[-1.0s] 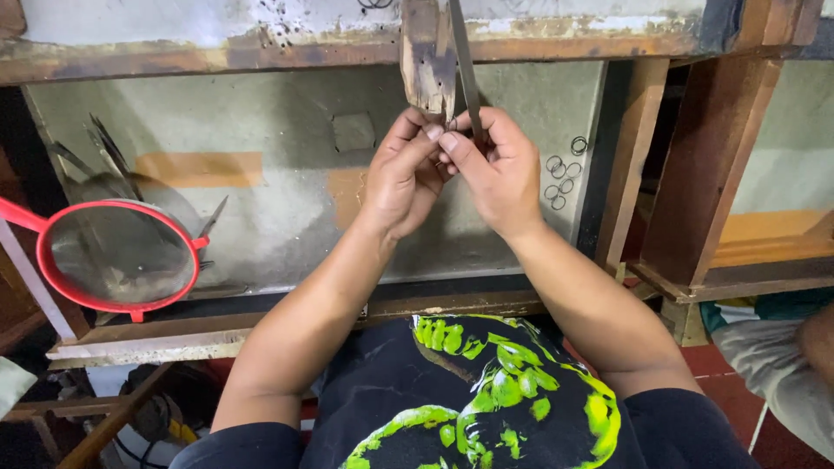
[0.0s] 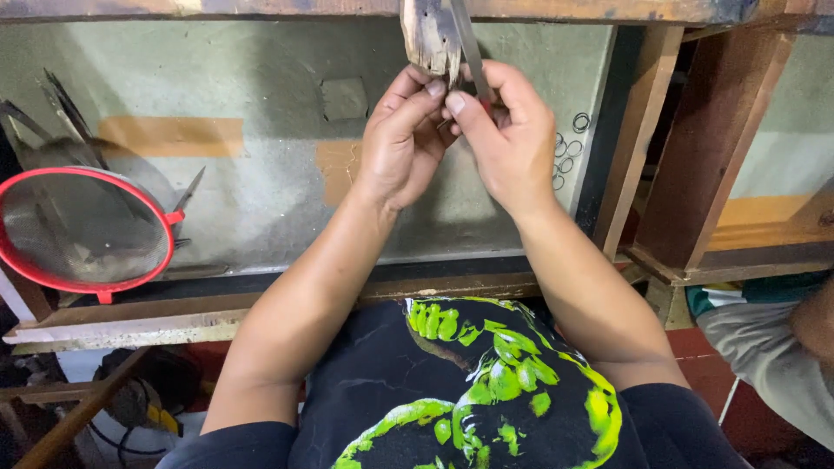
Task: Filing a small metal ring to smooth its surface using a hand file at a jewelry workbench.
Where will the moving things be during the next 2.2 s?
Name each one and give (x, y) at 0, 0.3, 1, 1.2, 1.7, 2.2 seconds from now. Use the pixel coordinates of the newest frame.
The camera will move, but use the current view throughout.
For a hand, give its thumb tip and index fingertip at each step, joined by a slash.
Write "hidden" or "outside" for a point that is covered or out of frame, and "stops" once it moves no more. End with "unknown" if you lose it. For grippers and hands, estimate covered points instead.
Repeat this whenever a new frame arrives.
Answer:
flat metal hand file: (470, 47) (467, 85) (477, 102) (479, 117) (481, 115) (470, 99)
left hand: (441, 88)/(429, 92) (444, 88)/(446, 83) (444, 95)/(437, 88) (444, 94)/(431, 75) stops
right hand: (453, 97)/(456, 76) (490, 165)/(490, 119) (494, 174)/(497, 135) (498, 186)/(500, 148) (494, 181)/(502, 139) (488, 159)/(484, 118)

